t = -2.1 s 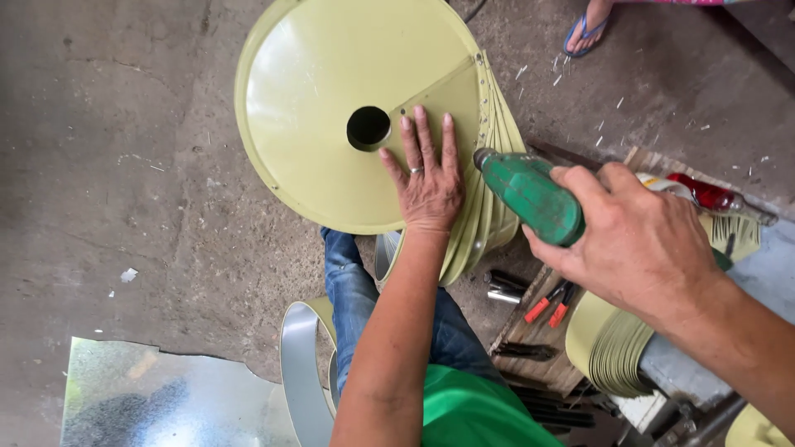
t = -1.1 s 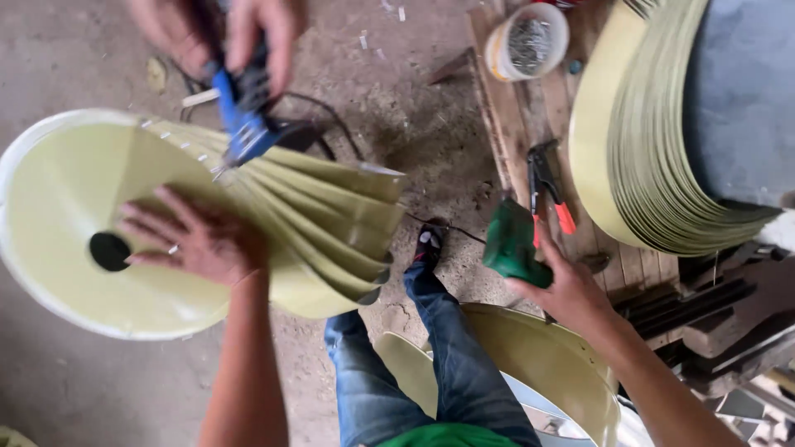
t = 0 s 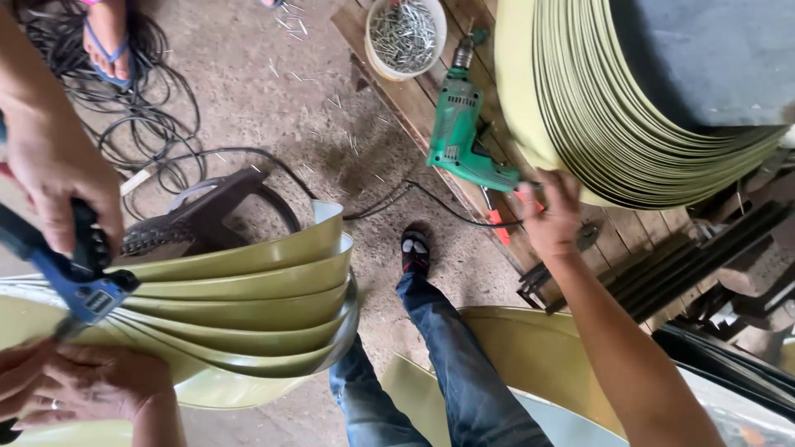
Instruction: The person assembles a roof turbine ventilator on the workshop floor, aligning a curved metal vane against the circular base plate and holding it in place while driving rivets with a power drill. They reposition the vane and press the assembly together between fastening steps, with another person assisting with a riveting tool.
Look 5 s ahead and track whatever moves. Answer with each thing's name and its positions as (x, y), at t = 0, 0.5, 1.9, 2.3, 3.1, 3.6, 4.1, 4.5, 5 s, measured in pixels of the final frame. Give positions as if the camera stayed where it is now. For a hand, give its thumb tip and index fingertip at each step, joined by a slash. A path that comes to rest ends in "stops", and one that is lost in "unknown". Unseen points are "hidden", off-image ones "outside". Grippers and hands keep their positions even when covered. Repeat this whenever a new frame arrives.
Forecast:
partly built yellow-green turbine ventilator: (161, 335) (88, 339) outside outside outside outside outside stops
curved yellow-green metal vane: hidden hidden (482, 399) (361, 343) (250, 388) (270, 404) (216, 422) (179, 446) (171, 411)
left hand: (65, 339)/(38, 337) (37, 329)/outside (14, 350)/outside (2, 358)/outside (72, 403)/outside (97, 413)/outside (91, 428)/outside (84, 443)/outside outside
right hand: (529, 189)/(544, 169) (603, 195)/(576, 195) (606, 256)/(580, 254) (411, 386)/(407, 396) (272, 426)/(279, 404) (288, 427)/(287, 409) (220, 434)/(229, 408) outside/(195, 388) (180, 435)/(198, 376)

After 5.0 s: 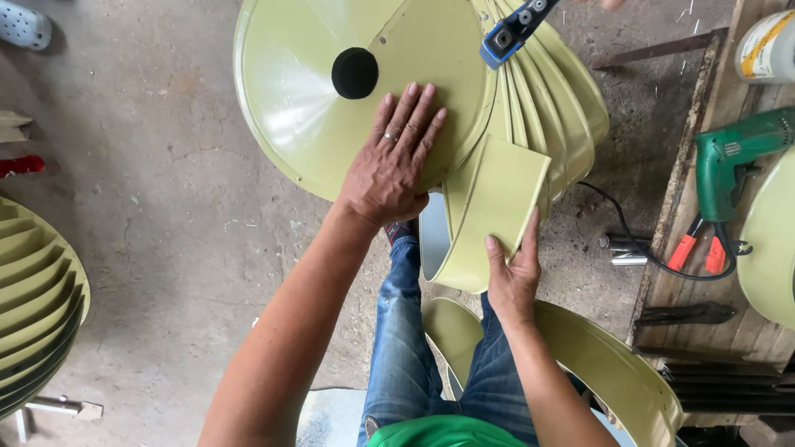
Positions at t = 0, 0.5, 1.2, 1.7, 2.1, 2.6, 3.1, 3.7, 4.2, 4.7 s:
partly built yellow-green turbine ventilator: (410, 82) (416, 79) (411, 77) (411, 76) (409, 76) (416, 68) (433, 62) (444, 58) (432, 59) (430, 60)
curved yellow-green metal vane: (489, 217) (486, 218) (487, 220) (473, 222) (460, 201) (464, 188) (473, 181) (477, 181) (468, 182) (466, 191)
left hand: (422, 189)/(442, 107) (428, 190)/(431, 122) (421, 191)/(423, 126) (427, 191)/(421, 127) (423, 187)/(418, 119) (445, 174)/(430, 98) outside outside outside outside
right hand: (491, 240)/(538, 208) (481, 231)/(530, 199) (485, 240)/(529, 208) (478, 238)/(519, 204) (464, 190)/(505, 150) (464, 171)/(504, 129) (477, 164)/(514, 122) (486, 169)/(516, 133) (481, 166)/(509, 131) (480, 164)/(510, 129)

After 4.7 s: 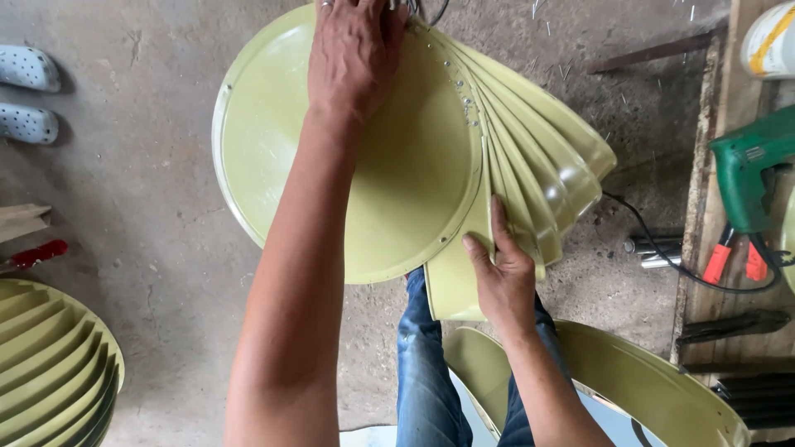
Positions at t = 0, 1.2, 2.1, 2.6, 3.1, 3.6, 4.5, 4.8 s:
green power drill: (752, 149) (752, 149) (752, 149) (752, 149) (752, 149) (752, 149) (763, 188) (749, 267)
partly built yellow-green turbine ventilator: (400, 149) (405, 155) (400, 152) (400, 154) (400, 155) (392, 158) (373, 160) (373, 163)
curved yellow-green metal vane: (457, 267) (462, 268) (470, 262) (474, 260) (471, 259) (469, 263) (446, 283) (446, 283)
left hand: (401, 7)/outside (444, 158)/(419, 117) (484, 159)/(422, 111) (508, 171)/(421, 113) (505, 171)/(420, 115) (506, 177)/(419, 117) (443, 176)/(396, 129) (445, 182)/(391, 132)
right hand: (467, 239)/(494, 198) (464, 236)/(494, 196) (509, 273)/(549, 237) (468, 276)/(531, 235) (467, 273)/(525, 235) (472, 278)/(523, 237) (725, 252)/(790, 216) (781, 366)/outside

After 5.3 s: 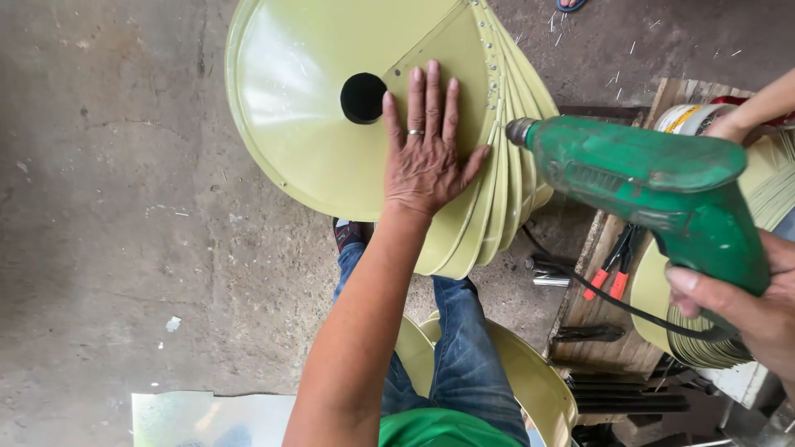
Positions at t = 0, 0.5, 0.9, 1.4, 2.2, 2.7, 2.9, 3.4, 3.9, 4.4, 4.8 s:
green power drill: (652, 180) (648, 175) (619, 174) (586, 133) (546, 144) (552, 132) (548, 141) (544, 136) (552, 129) (560, 125) (560, 130)
right hand: (683, 277)/(683, 266) (685, 273)/(685, 272) (640, 237)/(675, 137) (603, 202)/(616, 122) (568, 230)/(588, 142) (572, 229)/(588, 142) (573, 245)/(585, 145) (569, 247)/(578, 141) (570, 237)/(581, 133) (567, 231)/(579, 133) (566, 230)/(577, 136)

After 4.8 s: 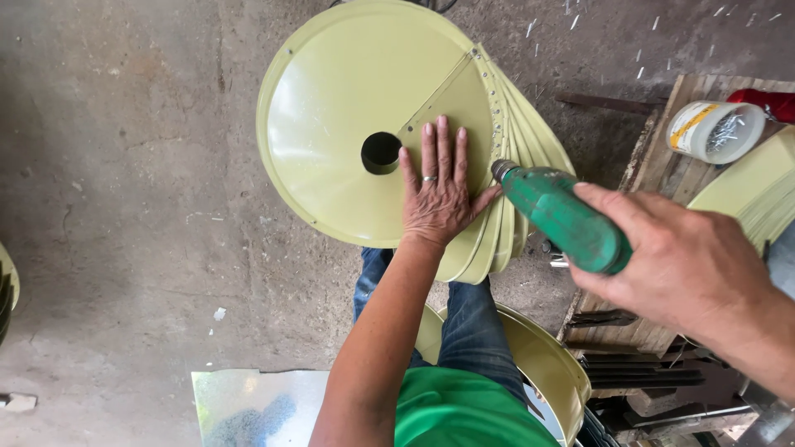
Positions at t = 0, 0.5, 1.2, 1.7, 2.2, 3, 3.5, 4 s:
green power drill: (565, 216) (558, 206) (734, 315) (700, 288) (705, 227) (687, 209) stops
partly built yellow-green turbine ventilator: (406, 139) (406, 139) (423, 151) (454, 184) (477, 198) (509, 210) (515, 184) (517, 193)
curved yellow-green metal vane: hidden hidden hidden hidden hidden hidden (664, 335) (539, 398)
left hand: (501, 186)/(459, 128) (500, 185)/(458, 124) (510, 196)/(462, 132) (496, 208)/(469, 147) (507, 214)/(464, 145) (520, 212)/(477, 142) (506, 186)/(468, 121) (521, 186)/(475, 120)
right hand: (577, 276)/(587, 191) (569, 261)/(580, 179) outside/(758, 313) (759, 317)/(728, 291) (755, 261)/(739, 235) (688, 347)/(664, 332) (661, 380)/(662, 364) (645, 423)/(641, 430)

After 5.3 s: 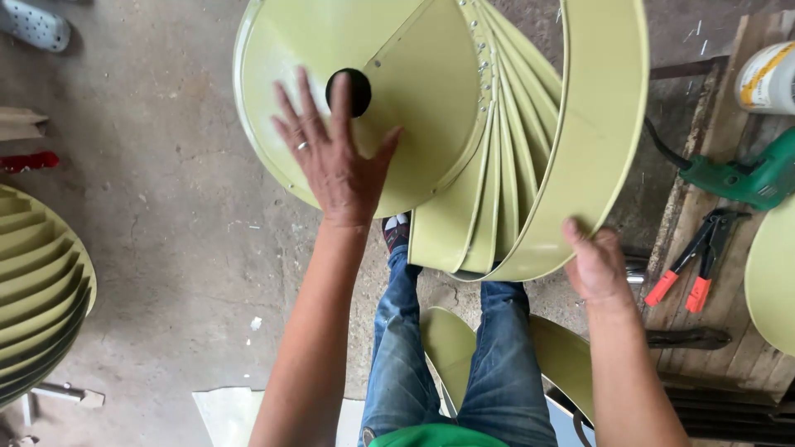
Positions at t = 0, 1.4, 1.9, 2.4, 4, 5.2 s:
partly built yellow-green turbine ventilator: (397, 106) (397, 106) (428, 71) (446, 71) (468, 82) (419, 106)
curved yellow-green metal vane: (596, 155) (476, 237) (470, 227) (466, 217) (461, 237) (450, 240)
left hand: (403, 133)/(345, 77) (387, 205)/(395, 209) (368, 183)/(384, 183) (380, 187)/(402, 199) (481, 7)/outside unknown
right hand: (568, 229)/(550, 217) (462, 262)/(468, 247) (464, 241)/(479, 232) (465, 219)/(488, 206) (482, 213)/(508, 184) (478, 203)/(503, 175)

